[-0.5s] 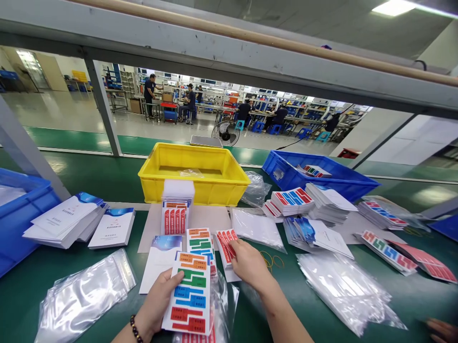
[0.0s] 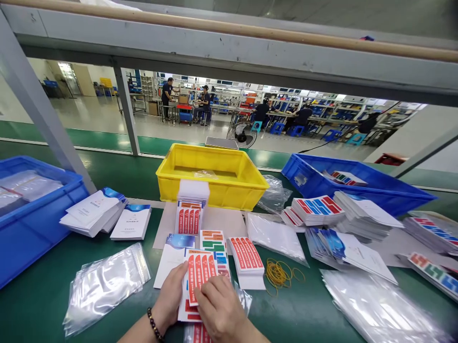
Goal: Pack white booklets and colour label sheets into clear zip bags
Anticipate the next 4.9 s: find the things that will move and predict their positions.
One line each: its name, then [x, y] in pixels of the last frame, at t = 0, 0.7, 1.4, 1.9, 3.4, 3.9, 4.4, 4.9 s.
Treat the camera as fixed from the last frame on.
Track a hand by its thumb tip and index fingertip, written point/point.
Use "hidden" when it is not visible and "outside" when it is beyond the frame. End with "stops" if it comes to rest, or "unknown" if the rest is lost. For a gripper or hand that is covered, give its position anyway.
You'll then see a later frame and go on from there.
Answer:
multicolour label sheet with white booklet: [195, 284] [223, 251] [214, 278] [205, 313] hidden hidden hidden hidden
red label sheet: [202, 276] [221, 253] [212, 281] [205, 316] [205, 336] stops
clear zip bag: [240, 300] [211, 310] [208, 323] [205, 319] [206, 331] stops
clear zip bag: [109, 284] [109, 284] [109, 284] [109, 284] [109, 284] [116, 275] [180, 319] [183, 304]
left hand: [190, 260]/[196, 264] [202, 287]/[203, 290] [208, 291]/[204, 303] [205, 279]/[204, 291] [151, 261]/[153, 257] [118, 276]/[113, 288] [193, 285]/[185, 298] [198, 280]/[191, 294]
right hand: [200, 299]/[192, 293] [238, 248]/[238, 243] [224, 260]/[223, 249] [218, 273]/[217, 275] outside/[187, 304] outside/[183, 320] [198, 284]/[188, 268] [198, 280]/[201, 298]

